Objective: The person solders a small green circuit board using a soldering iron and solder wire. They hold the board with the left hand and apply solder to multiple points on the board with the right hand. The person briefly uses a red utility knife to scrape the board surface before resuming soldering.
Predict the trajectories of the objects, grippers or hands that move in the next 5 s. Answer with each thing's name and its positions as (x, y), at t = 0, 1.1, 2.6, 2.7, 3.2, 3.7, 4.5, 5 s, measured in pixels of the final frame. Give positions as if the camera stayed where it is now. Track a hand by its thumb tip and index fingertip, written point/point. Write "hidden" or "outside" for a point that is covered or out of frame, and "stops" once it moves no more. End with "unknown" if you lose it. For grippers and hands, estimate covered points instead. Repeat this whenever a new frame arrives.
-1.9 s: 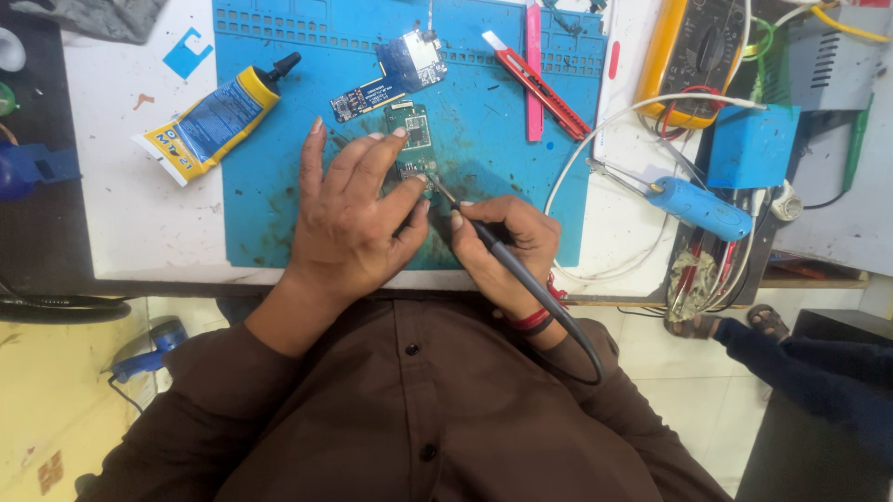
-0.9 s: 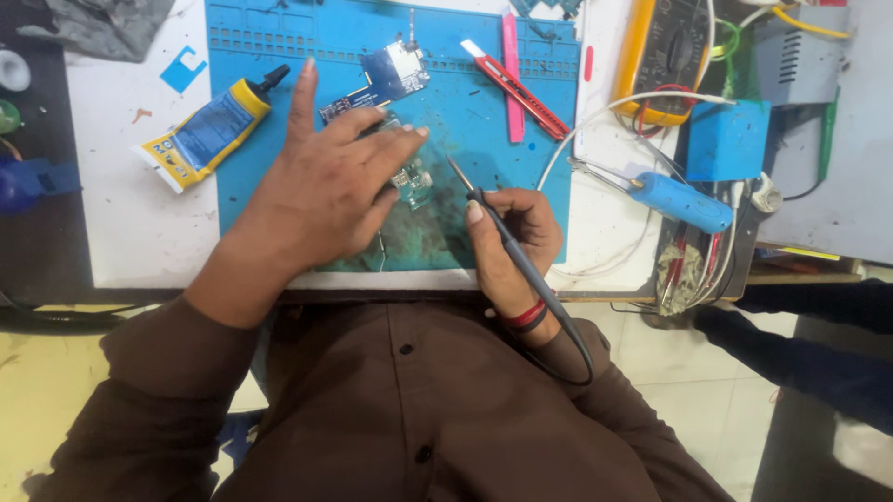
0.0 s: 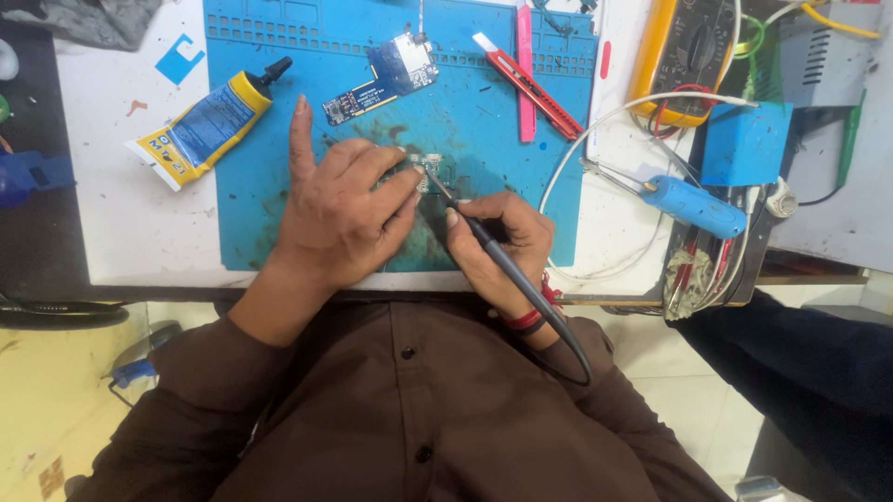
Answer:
grey soldering iron: (494, 250) (495, 247) (513, 249) (537, 256) (499, 248) stops
right hand: (454, 212)/(465, 211) (457, 210)/(467, 203) (472, 206)/(477, 199) (510, 205)/(511, 201) (457, 204)/(471, 203) stops

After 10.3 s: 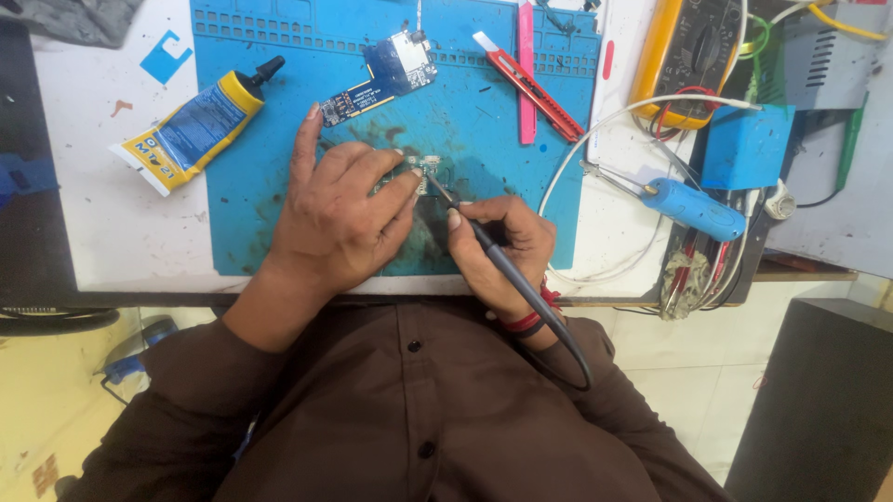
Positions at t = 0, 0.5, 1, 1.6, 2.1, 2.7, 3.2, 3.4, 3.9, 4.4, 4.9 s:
grey soldering iron: (495, 252) (492, 250) (491, 249) (491, 249) (501, 248) (524, 239) (553, 243) (526, 247) (501, 245) (491, 242) (492, 243)
small green circuit board: (405, 177) (404, 175) (405, 176) (404, 175) (404, 175) (407, 169) (406, 165) (403, 151) (404, 146) stops
left hand: (414, 201)/(413, 174) (413, 200)/(412, 173) (414, 201)/(413, 174) (414, 199)/(412, 171) (411, 200)/(411, 173) (422, 194)/(445, 174) (456, 201)/(444, 162) (431, 212)/(434, 167) (420, 211)/(409, 173) stops
right hand: (456, 213)/(467, 211) (454, 214)/(465, 212) (453, 213)/(462, 210) (453, 211)/(463, 209) (464, 209)/(476, 205) (494, 205)/(496, 191) (516, 193)/(526, 186) (488, 209)/(501, 193) (457, 206)/(470, 203) (452, 208)/(464, 203) (452, 210)/(461, 201)

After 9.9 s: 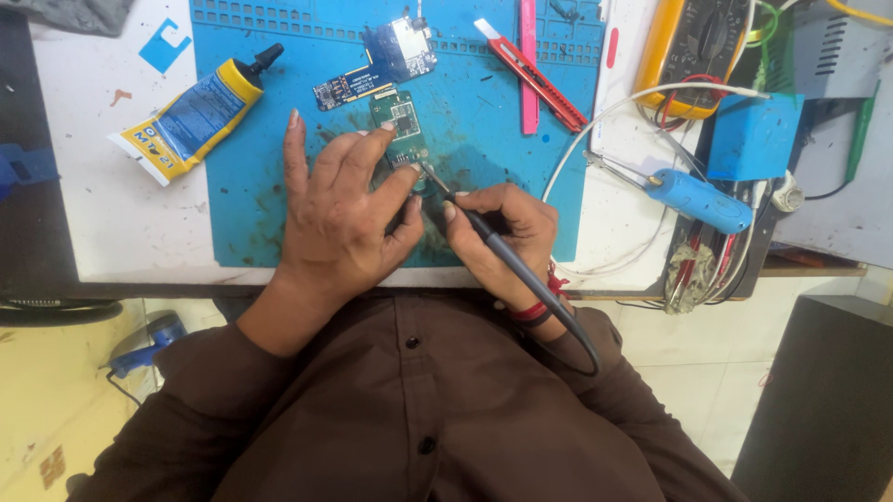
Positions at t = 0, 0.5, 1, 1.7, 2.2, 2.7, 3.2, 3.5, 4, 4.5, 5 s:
grey soldering iron: (494, 241) (498, 241) (498, 241) (499, 240) (517, 241) (522, 244) (519, 248) (512, 239) (495, 237) stops
small green circuit board: (402, 137) (403, 136) (403, 135) (403, 134) (411, 140) (422, 138) stops
left hand: (417, 202)/(409, 170) (417, 201)/(411, 170) (417, 201)/(411, 170) (417, 201)/(410, 170) (431, 201)/(395, 154) (414, 189)/(420, 144) (418, 180)/(402, 136) (417, 184)/(410, 144) (413, 185)/(408, 156) stops
right hand: (452, 207)/(463, 201) (456, 206)/(466, 200) (456, 207)/(465, 203) (457, 206)/(466, 201) (481, 200)/(493, 195) (485, 195)/(498, 190) (484, 210)/(493, 206) (465, 197)/(477, 192) (452, 202)/(464, 197) stops

